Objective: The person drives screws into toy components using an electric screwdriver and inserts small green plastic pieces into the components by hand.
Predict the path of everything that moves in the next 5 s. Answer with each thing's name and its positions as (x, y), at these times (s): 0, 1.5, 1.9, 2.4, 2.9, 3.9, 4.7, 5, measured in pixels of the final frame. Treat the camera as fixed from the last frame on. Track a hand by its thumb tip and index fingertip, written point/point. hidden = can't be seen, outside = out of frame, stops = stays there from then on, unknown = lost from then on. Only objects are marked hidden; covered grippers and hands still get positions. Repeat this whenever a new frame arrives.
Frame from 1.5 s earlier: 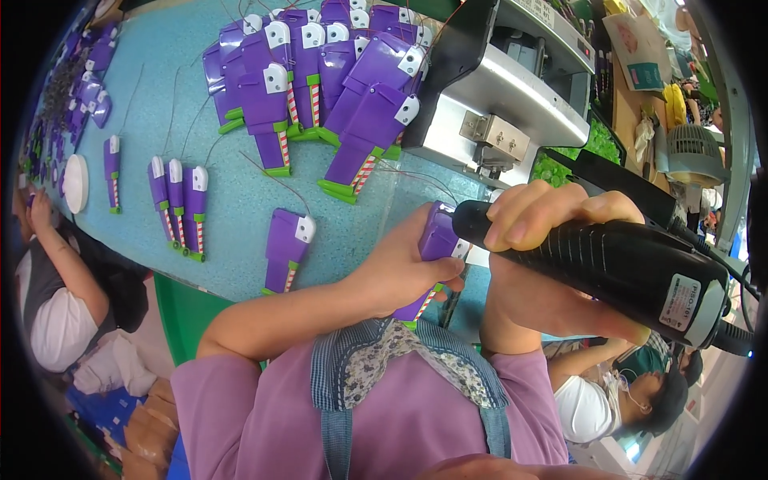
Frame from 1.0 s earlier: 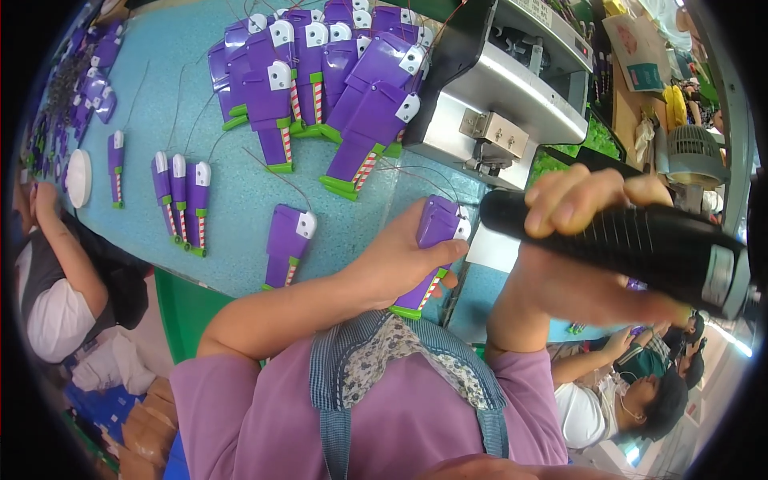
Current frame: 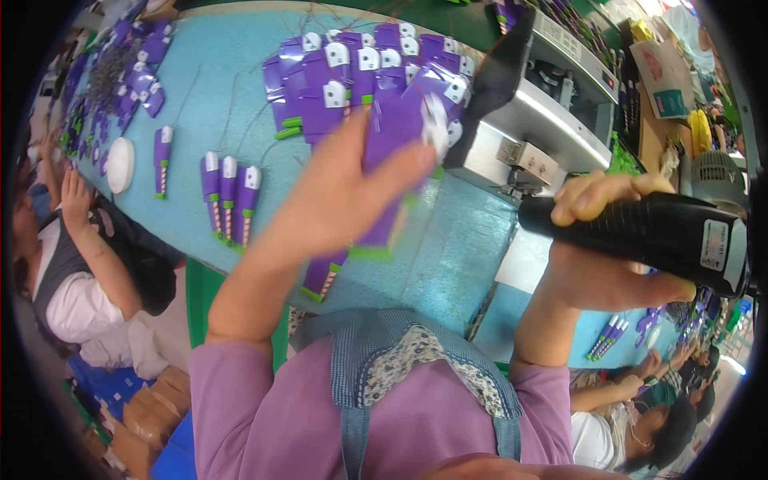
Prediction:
black electric screwdriver: (642, 232) (628, 327) (613, 321) (649, 243) (615, 295) (614, 265) (631, 254) (605, 280)
pair of purple toy wings: (396, 162) (368, 109) stops
pair of purple toy wings: (238, 199) (410, 266) (447, 268) (451, 256) (452, 254) (461, 271) stops
left hand: (432, 149)/(418, 131) (441, 276)/(434, 236) (480, 269)/(472, 242) (488, 247)/(477, 233) (480, 256)/(472, 226) (488, 277)/(485, 238) (489, 256)/(479, 239) (486, 263)/(478, 238)
right hand: (685, 324)/(643, 162) (657, 412)/(665, 261) (628, 415)/(633, 274) (689, 346)/(672, 179) (648, 384)/(624, 246) (649, 355)/(609, 200) (683, 348)/(656, 191) (642, 393)/(611, 211)

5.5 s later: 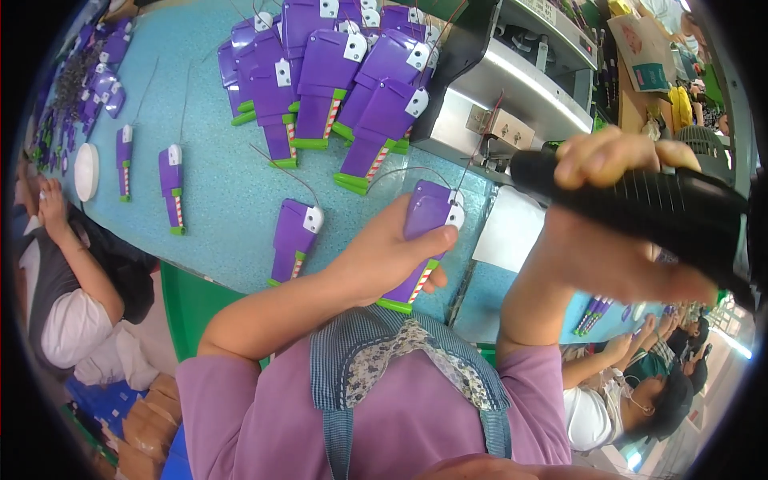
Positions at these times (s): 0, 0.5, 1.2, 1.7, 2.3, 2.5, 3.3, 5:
black electric screwdriver: (642, 202) (609, 240) (593, 254) (605, 318) (591, 292) (624, 242) (599, 278) (608, 261)
pair of purple toy wings: (426, 240) (306, 46) (300, 41) stops
purple toy wing with striped edge: (172, 185) (172, 185) (299, 256) (393, 271) (411, 263) (417, 252) (421, 246) (430, 262)
purple toy wing with striped edge: (294, 239) (294, 239) (302, 225) (402, 229) (421, 217) (427, 204) (428, 196) (442, 215)
left hand: (453, 229)/(443, 217) (349, 64)/(310, 27) (319, 259)/(285, 206) (427, 257)/(422, 217) (447, 251)/(439, 213) (453, 235)/(443, 206) (450, 235)/(438, 192) (466, 250)/(458, 217)
right hand: (702, 321)/(677, 132) (663, 324)/(604, 169) (652, 337)/(597, 188) (640, 414)/(651, 266) (620, 394)/(609, 239) (670, 364)/(657, 185) (635, 373)/(608, 209) (664, 366)/(634, 196)

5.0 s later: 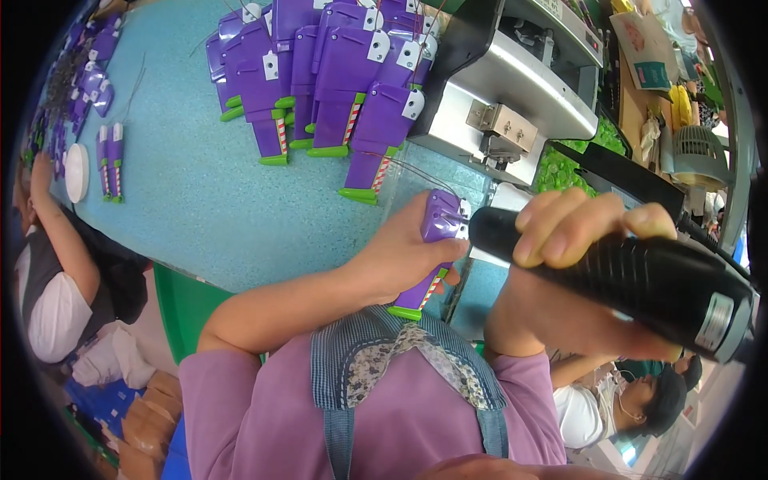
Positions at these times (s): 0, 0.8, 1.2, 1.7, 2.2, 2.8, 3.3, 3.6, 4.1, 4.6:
black electric screwdriver: (618, 270) (665, 136) (604, 55) (600, 77) stops
purple toy wing with striped edge: (430, 262) (390, 258) (350, 272) (406, 307) (349, 207) (402, 80) (394, 87) (370, 79) (343, 180) (411, 192)
purple toy wing with striped edge: (442, 212) (417, 228) (374, 264) (438, 295) (383, 187) (429, 56) (420, 74) (414, 84) stops
handful of small green plastic pieces: hidden hidden hidden hidden hidden hidden hidden (547, 239) (445, 188) (439, 206)
left hand: (467, 249)/(457, 214) (425, 224)/(446, 219) (348, 211)/(399, 251) (404, 273)/(446, 278) (355, 148)/(365, 123) (398, 95)/(368, 28) (407, 106)/(372, 65) (358, 67)/(361, 68) (360, 222)/(361, 184) (433, 239)/(424, 199)
right hand: (667, 374)/(651, 207) (752, 209)/(711, 82) (658, 84)/(628, 58) (452, 290)/(534, 177) (608, 198)/(616, 192) (566, 159)/(572, 149) (621, 156)/(611, 155) (559, 212)/(540, 210) (421, 199)/(430, 183) (447, 256)/(455, 215)

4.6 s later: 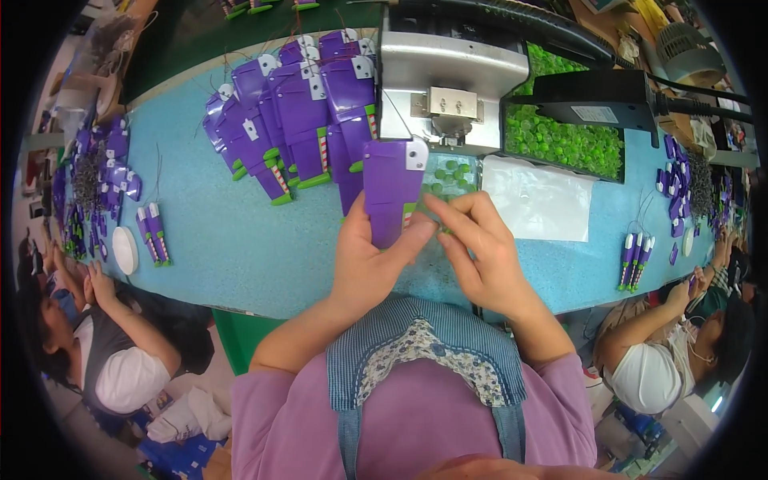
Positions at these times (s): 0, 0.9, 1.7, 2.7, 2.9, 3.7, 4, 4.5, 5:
purple toy wing with striped edge: (391, 192) (454, 205) (438, 222) (285, 178) (296, 125) (388, 197) (396, 200) (387, 204) (378, 235)
purple toy wing with striped edge: (352, 102) (352, 102) (352, 102) (352, 102) (352, 102) (440, 202) (454, 207) (460, 193) (447, 218)
small green plastic cap: (439, 228) (491, 250) (524, 237) hidden hidden hidden hidden hidden hidden
small green plastic cap: hidden hidden hidden (465, 216) (459, 216) (471, 247) (484, 248) (528, 198) (497, 253)
left hand: (423, 227)/(406, 194) (468, 242)/(466, 218) (468, 258)/(470, 223) (338, 190)/(335, 197) (360, 148)/(321, 147) (458, 243)/(451, 224) (462, 247)/(458, 226) (446, 244)/(449, 208) (466, 256)/(468, 236)
right hand: (444, 240)/(433, 199) (484, 262)/(494, 243) (518, 247)/(523, 232) (475, 226)/(474, 215) (470, 223)/(467, 214) (469, 258)/(478, 228) (482, 255)/(493, 238) (530, 208)/(536, 197) (494, 263)/(500, 246)

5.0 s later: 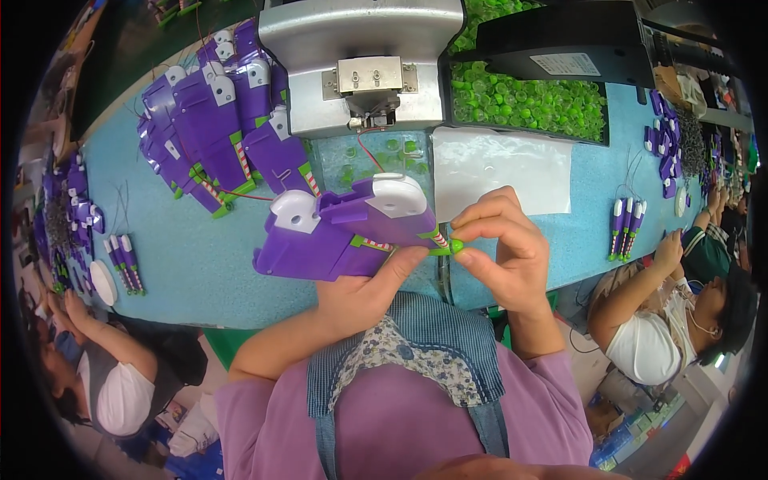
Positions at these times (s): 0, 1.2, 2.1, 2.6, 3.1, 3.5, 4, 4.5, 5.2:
purple toy wing with striped edge: (314, 242) (209, 226) (294, 194) (278, 218) (273, 234) (155, 229) (170, 192) (264, 204) (264, 197)
purple toy wing with striped edge: (386, 216) (231, 221) (338, 200) (329, 226) (322, 235) (170, 228) (183, 182) (290, 206) (293, 206)
purple toy wing with striped edge: (214, 130) (276, 196) (420, 189) (390, 192) (388, 205) (199, 223) (200, 176) (315, 214) (331, 216)
purple toy wing with striped edge: hidden (219, 131) (219, 131) (219, 131) (219, 131) (219, 131) (221, 131) (385, 188) (409, 199)
small green plastic cap: hidden (427, 228) (498, 180) (474, 233) (441, 250) hidden hidden hidden hidden
small green plastic cap: hidden hidden hidden hidden hidden (421, 163) (436, 191) (425, 251) (495, 175)
left hand: (419, 253)/(420, 229) (318, 232)/(303, 198) (397, 227)/(401, 204) (421, 244)/(418, 218) (416, 252)/(415, 229) (267, 227)/(261, 201) (249, 180)/(216, 176) (407, 246)/(398, 215) (383, 244)/(379, 211)
right hand: (453, 258)/(459, 238) (435, 235)/(431, 223) (502, 189)/(508, 178) (466, 246)/(472, 226) (437, 260)/(444, 245) (428, 180)/(428, 170) (445, 194)/(442, 182) (422, 260)/(433, 237) (499, 186)/(506, 174)

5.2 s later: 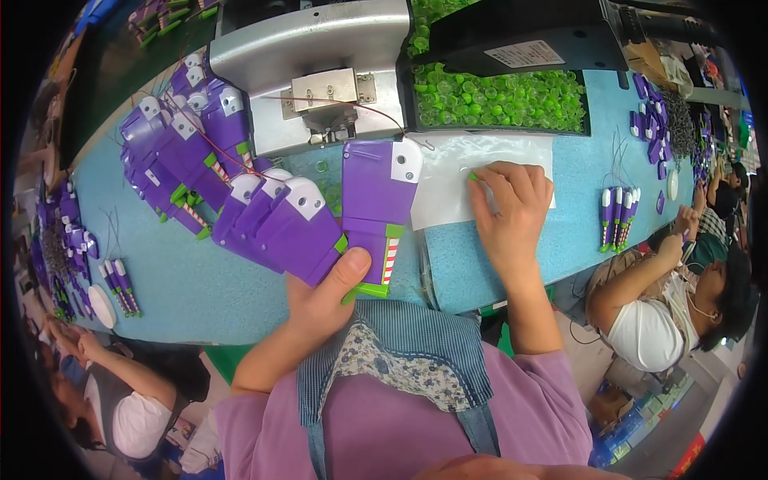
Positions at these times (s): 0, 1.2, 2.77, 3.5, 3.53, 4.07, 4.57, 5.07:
purple toy wing with striped edge: (240, 218) (266, 311) (130, 236) (243, 237) (246, 233) (235, 208) (229, 262) (235, 302)
purple toy wing with striped edge: (266, 226) (296, 294) (142, 226) (267, 234) (270, 230) (255, 215) (259, 247) (264, 284)
purple toy wing with striped edge: (300, 234) (333, 288) (157, 216) (285, 235) (288, 231) (270, 222) (287, 253) (296, 284)
purple toy wing with striped edge: (378, 210) (375, 225) (170, 210) (301, 241) (304, 237) (293, 229) (307, 256) (317, 284)
purple toy wing with striped edge: (226, 126) (226, 126) (198, 158) (356, 206) (360, 205) (371, 207) (358, 196) (364, 204)
small green plastic cap: (472, 176) (413, 261) hidden hidden hidden hidden hidden hidden
small green plastic cap: hidden hidden (413, 226) (395, 274) (397, 273) (475, 177) (449, 244) (413, 265)
left hand: (358, 256)/(354, 222) (382, 271)/(361, 277) (223, 204)/(193, 194) (380, 266)/(371, 233) (381, 265)/(372, 231) (351, 267)/(342, 215) (368, 255)/(354, 226) (378, 263)/(353, 268)
right hand: (477, 187)/(483, 175) (410, 270)/(418, 257) (417, 235)/(412, 218) (393, 279)/(399, 259) (394, 279)/(400, 259) (478, 188)/(483, 175) (443, 254)/(446, 234) (406, 278)/(411, 260)

